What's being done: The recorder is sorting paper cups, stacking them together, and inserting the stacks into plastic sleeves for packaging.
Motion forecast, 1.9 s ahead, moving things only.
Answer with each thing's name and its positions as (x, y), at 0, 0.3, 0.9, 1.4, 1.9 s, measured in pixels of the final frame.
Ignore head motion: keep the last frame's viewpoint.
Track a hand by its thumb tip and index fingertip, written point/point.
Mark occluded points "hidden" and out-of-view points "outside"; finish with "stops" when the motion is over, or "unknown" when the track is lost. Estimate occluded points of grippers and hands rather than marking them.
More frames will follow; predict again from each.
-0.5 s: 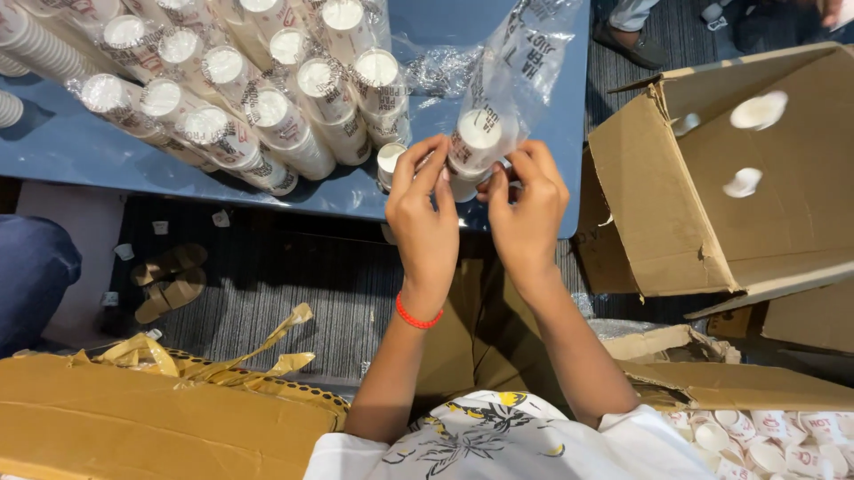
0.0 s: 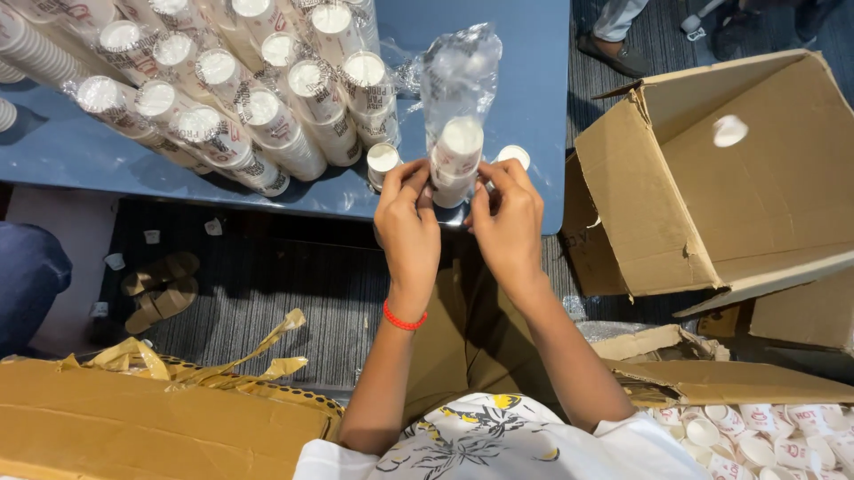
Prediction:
stack of white paper cups: (455, 163) (455, 163) (465, 238) (461, 213) (470, 209)
clear plastic sleeve: (459, 109) (462, 140) (476, 217) (461, 197) (472, 211)
left hand: (422, 192)/(427, 164) (418, 216)/(427, 187) (428, 257)/(425, 239) (459, 280)/(447, 255) (498, 304)/(489, 298)
right hand: (479, 185)/(475, 165) (472, 215)/(473, 193) (460, 276)/(478, 251) (490, 258)/(497, 249) (517, 250)/(528, 252)

